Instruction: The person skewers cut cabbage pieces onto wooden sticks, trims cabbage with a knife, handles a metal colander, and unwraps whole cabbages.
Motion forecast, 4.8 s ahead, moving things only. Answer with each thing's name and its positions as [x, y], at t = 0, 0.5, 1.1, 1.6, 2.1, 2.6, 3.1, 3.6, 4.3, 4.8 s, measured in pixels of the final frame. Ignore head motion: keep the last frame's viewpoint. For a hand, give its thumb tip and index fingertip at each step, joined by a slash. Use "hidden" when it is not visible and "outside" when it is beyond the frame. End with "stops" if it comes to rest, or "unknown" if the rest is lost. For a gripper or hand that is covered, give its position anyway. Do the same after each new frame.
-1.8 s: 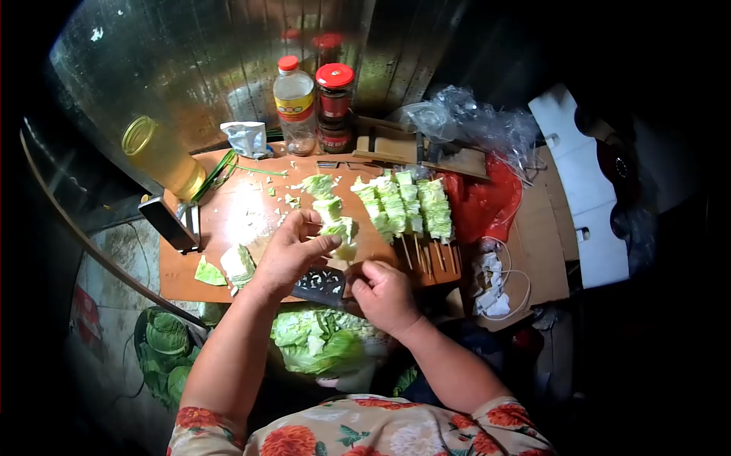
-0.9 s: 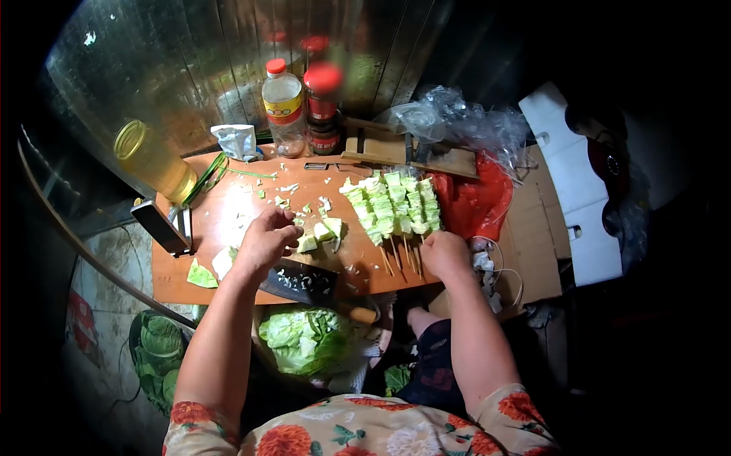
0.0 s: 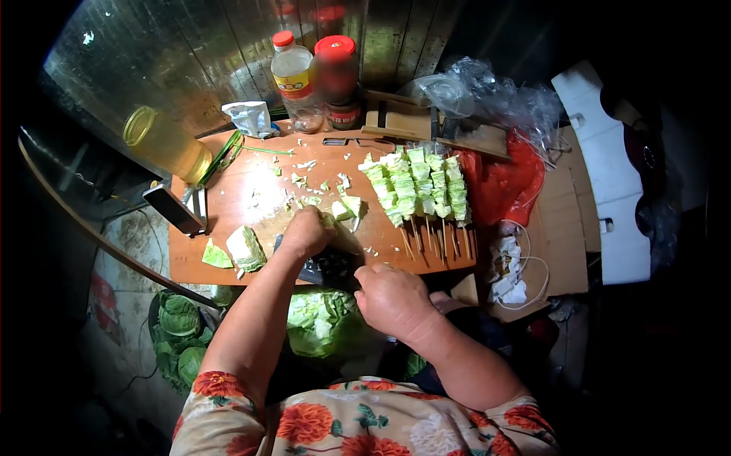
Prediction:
wooden skewer for cabbage pieces: hidden hidden hidden [428, 274] [336, 331] [310, 250] [296, 228] [293, 229] [322, 232] [327, 206]
small cabbage chunk: [327, 220] [339, 222] [207, 295] [152, 339] [171, 343] [66, 258] [93, 221] [86, 227] [149, 251] [233, 247]
left hand: [330, 224]/[321, 220] [329, 210]/[324, 211] [319, 209]/[319, 201] [303, 226]/[301, 216] [315, 233]/[321, 233] [277, 202]/[281, 191] [257, 190]/[258, 178] [260, 190]/[259, 172] [305, 217]/[304, 193] [295, 206]/[294, 181]
right hand: [362, 293]/[367, 281] [370, 291]/[374, 282] [445, 260]/[453, 262] [420, 303]/[429, 308] [335, 368]/[343, 375] [324, 271]/[321, 277] [323, 273]/[321, 270] [322, 270]/[317, 269] [333, 260]/[323, 262] [348, 240]/[336, 244]

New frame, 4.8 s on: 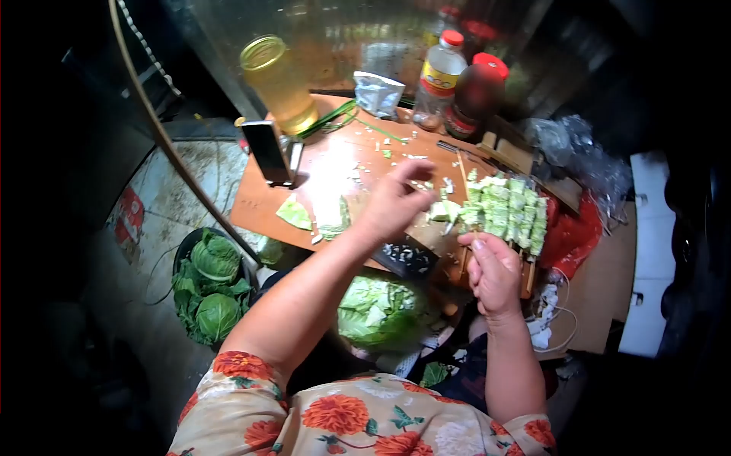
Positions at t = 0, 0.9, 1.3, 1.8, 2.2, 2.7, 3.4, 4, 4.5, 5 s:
wooden skewer for cabbage pieces: [467, 205] [503, 216] [476, 229] [435, 221] [459, 217] [491, 213] [513, 223] [484, 223] [441, 221] [446, 219]
small cabbage chunk: [471, 217] [503, 230] [482, 240] [442, 238] [460, 229] [492, 224] [512, 234] [487, 235] [446, 234] [450, 236]
small cabbage chunk: [441, 211] [439, 214] [443, 194] [416, 167] [461, 211] [492, 209] [512, 220] [485, 220] [441, 216] [447, 215]
small cabbage chunk: [452, 212] [452, 212] [452, 212] [452, 212] [452, 212] [452, 212] [449, 214] [453, 173] [424, 160] [437, 165]
left hand: [432, 194]/[435, 171] [436, 211]/[430, 208] [441, 194]/[435, 187] [414, 177]/[408, 161] [442, 224]/[453, 202] [444, 179]/[451, 169] [451, 207]/[444, 205] [445, 176]/[444, 163] [414, 165]/[408, 150] [423, 170]/[420, 155]
right hand: [477, 242]/[462, 242] [509, 254]/[494, 253] [485, 260]/[471, 263] [448, 261]/[434, 265] [462, 250]/[450, 253] [494, 249]/[480, 249] [515, 258]/[501, 258] [487, 259]/[475, 261] [450, 260]/[437, 263] [454, 260]/[439, 265]

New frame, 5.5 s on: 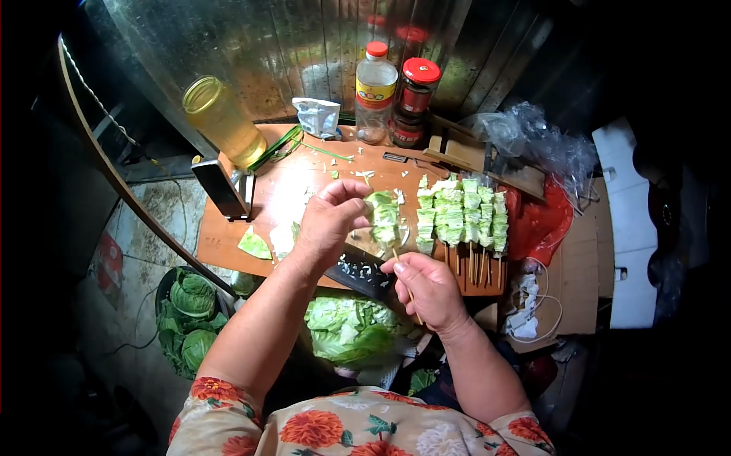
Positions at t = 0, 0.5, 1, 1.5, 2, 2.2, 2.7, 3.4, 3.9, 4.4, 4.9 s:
cleaver with wooden handle: [361, 271] [361, 271] [357, 270] [360, 279] [322, 271] [322, 270] [314, 256] [307, 247] [329, 248] [367, 248] [365, 258]
wooden skewer for cabbage pieces: [385, 225] [404, 228] [408, 237] stops
cabbage wedge: [283, 238] [283, 238] [295, 245] [299, 245] [307, 245] [308, 244] [308, 245] [305, 246] [299, 242] [284, 246] [284, 246]
left hand: [365, 202]/[366, 191] [287, 214]/[285, 192] [280, 242]/[280, 227] [290, 246]/[283, 232] [299, 244]/[291, 237] [299, 243]/[292, 237] [298, 244]/[293, 236] [293, 247]/[286, 235] [297, 234]/[299, 226] [333, 254]/[329, 240] [347, 252]/[342, 233]
right hand: [398, 264]/[384, 271] [414, 265]/[418, 269] [396, 293]/[399, 280] [392, 326]/[398, 300] [348, 322]/[352, 302] [347, 320]/[352, 300] [336, 300]/[344, 290] [330, 292]/[337, 284] [345, 302]/[350, 284] [384, 307]/[392, 293] [391, 309]/[398, 295]

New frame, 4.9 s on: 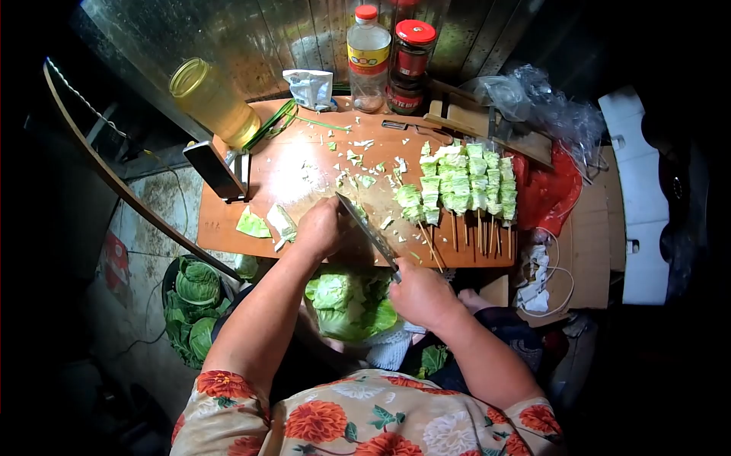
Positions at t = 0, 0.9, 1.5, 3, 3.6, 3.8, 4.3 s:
cleaver with wooden handle: [368, 231] [360, 228] [355, 216] [345, 220] [339, 225] [344, 266] [361, 261]
pale square cabbage piece: hidden hidden hidden [339, 224] [282, 184] [304, 181] [335, 185]
left hand: [348, 225]/[342, 205] [345, 216]/[337, 209] [344, 217]/[340, 213] [347, 233]/[334, 225] [277, 186]/[272, 176] [300, 194]/[293, 172] [330, 198]/[332, 174]
right hand: [397, 284]/[404, 268] [389, 283]/[396, 262] [383, 267]/[389, 260] [379, 269]/[383, 261] [374, 277]/[379, 261] [388, 308]/[389, 281] [380, 293]/[384, 263]

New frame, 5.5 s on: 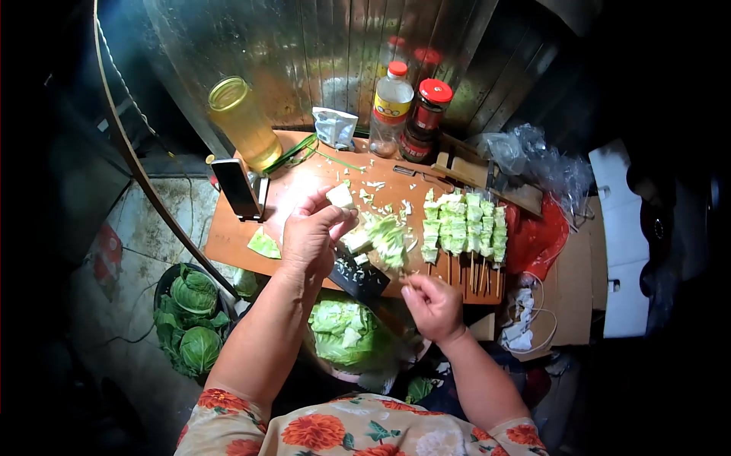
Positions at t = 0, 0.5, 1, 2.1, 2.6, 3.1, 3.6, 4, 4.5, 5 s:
wooden skewer for cabbage pieces: [386, 242] [373, 253] [375, 253] [361, 251] [378, 269] [416, 230] [402, 236] stops
pale square cabbage piece: [340, 197] [337, 197] [351, 205] [350, 224] [370, 241] [414, 208] [396, 213] stops
left hand: [342, 209]/[332, 188] [340, 211]/[330, 186] [348, 222]/[343, 198] [334, 195]/[358, 205] [364, 219]/[380, 232] [355, 224]/[351, 223] [361, 261]/[359, 259] [368, 268]/[364, 262] [355, 234]/[352, 232] [365, 247]/[359, 244]
right hand: [408, 291]/[407, 283] [403, 299]/[404, 291] [397, 307]/[396, 296] [384, 309]/[383, 307] [387, 307]/[387, 311] [426, 270]/[414, 279] [415, 278]/[408, 282] [419, 278]/[410, 285] stops

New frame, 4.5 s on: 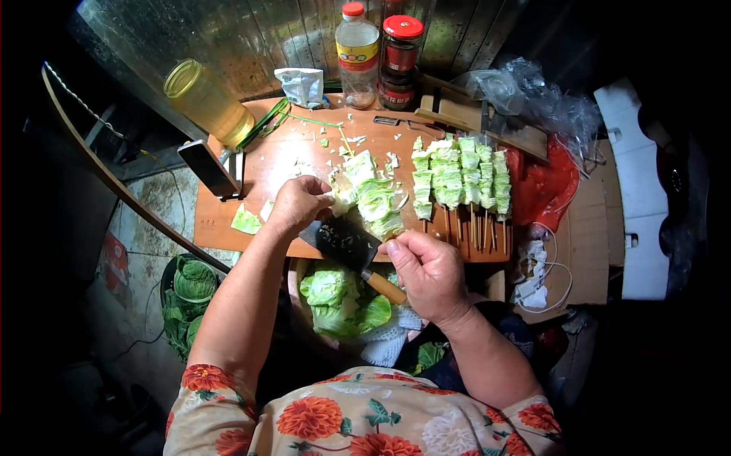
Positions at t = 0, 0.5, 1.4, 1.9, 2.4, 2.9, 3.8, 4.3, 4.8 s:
pale square cabbage piece: [360, 168] [361, 169] [358, 175] [358, 176] [357, 179] [361, 178] [369, 175] [354, 183] [355, 185]
left hand: [333, 198]/[329, 196] [344, 210]/[339, 208] [338, 203]/[334, 200] [343, 198]/[336, 196] [347, 200]/[339, 196] [349, 203]/[340, 199] [338, 142]/[341, 134] [321, 139]/[316, 124] [325, 142]/[320, 121]

